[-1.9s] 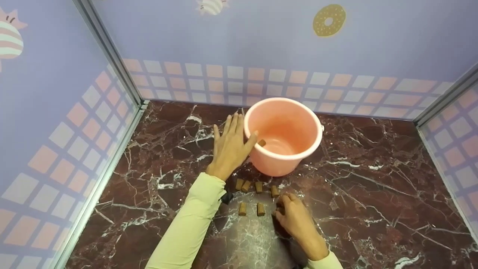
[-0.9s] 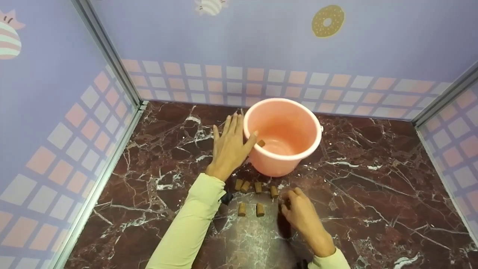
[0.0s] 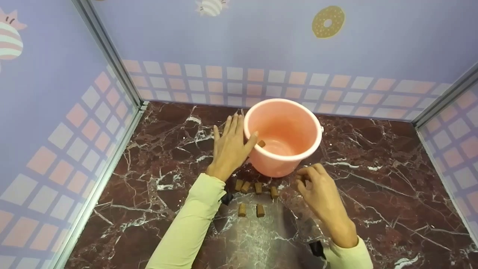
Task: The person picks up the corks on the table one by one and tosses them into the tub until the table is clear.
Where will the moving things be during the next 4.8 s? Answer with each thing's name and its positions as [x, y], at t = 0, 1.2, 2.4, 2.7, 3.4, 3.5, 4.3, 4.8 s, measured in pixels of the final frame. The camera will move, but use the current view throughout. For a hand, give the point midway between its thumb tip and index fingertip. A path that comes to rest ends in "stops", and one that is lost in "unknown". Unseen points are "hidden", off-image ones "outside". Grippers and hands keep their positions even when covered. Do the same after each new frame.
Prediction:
small brown cork: [302, 178] [302, 143] [273, 152] stops
right hand: [296, 176] [297, 141] [300, 134] [302, 129] [307, 114] [306, 114] [304, 118] [304, 118]

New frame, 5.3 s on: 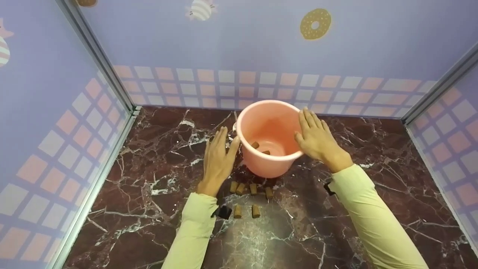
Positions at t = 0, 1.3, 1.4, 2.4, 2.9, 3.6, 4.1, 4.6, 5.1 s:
small brown cork: [233, 187] [233, 187] [233, 187] [234, 186] [233, 187] [230, 185] [231, 184] [230, 179] [232, 171]
left hand: [228, 130] [225, 175] [226, 177] [232, 181] [230, 181] [229, 179] [229, 177] [229, 172] [230, 164]

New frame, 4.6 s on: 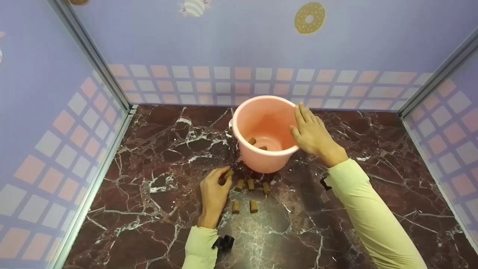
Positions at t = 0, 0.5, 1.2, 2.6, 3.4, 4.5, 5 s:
small brown cork: [227, 175] [229, 167] [227, 157] [234, 141] [242, 137] [246, 130] [247, 129]
left hand: [227, 168] [227, 160] [226, 150] [234, 135] [242, 132] [245, 125] [247, 125]

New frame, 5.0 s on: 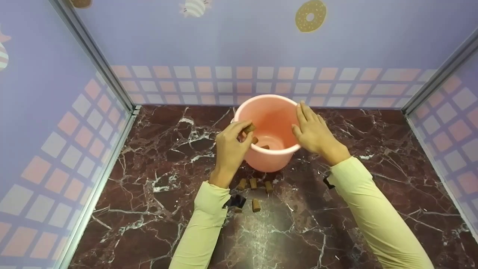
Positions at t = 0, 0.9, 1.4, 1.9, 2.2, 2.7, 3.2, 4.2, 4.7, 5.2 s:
small brown cork: [249, 129] [259, 146] stops
left hand: [248, 124] [246, 126] [241, 128] [236, 133] [236, 136] [237, 143] [238, 151] [239, 164] [241, 170] [241, 173]

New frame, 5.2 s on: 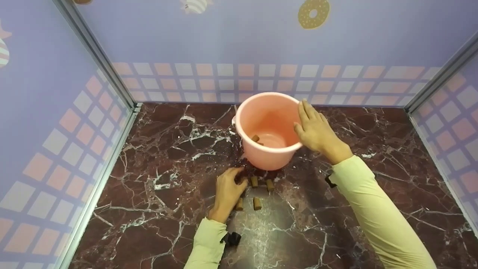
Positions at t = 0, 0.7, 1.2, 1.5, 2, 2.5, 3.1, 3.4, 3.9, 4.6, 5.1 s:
small brown cork: hidden [244, 181] [243, 181] [243, 181] [242, 180] [240, 177] [240, 174] [239, 172] [235, 166] [233, 155] [232, 146]
left hand: [242, 171] [242, 173] [241, 175] [241, 176] [241, 176] [239, 173] [239, 168] [239, 166] [235, 160] [233, 150] [231, 140]

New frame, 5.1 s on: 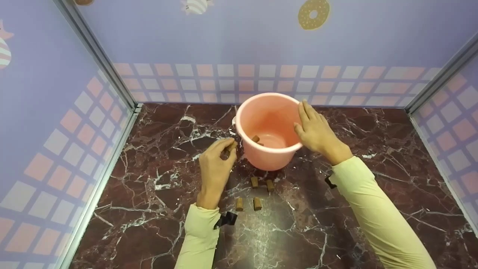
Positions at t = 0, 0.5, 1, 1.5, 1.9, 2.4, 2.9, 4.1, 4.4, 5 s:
small brown cork: [232, 146] [237, 137] [246, 130] [252, 129] [252, 129] hidden hidden hidden hidden hidden
left hand: [231, 141] [238, 130] [246, 126] [252, 125] [253, 124] [253, 124] [249, 129] [240, 147] [238, 152] [236, 161]

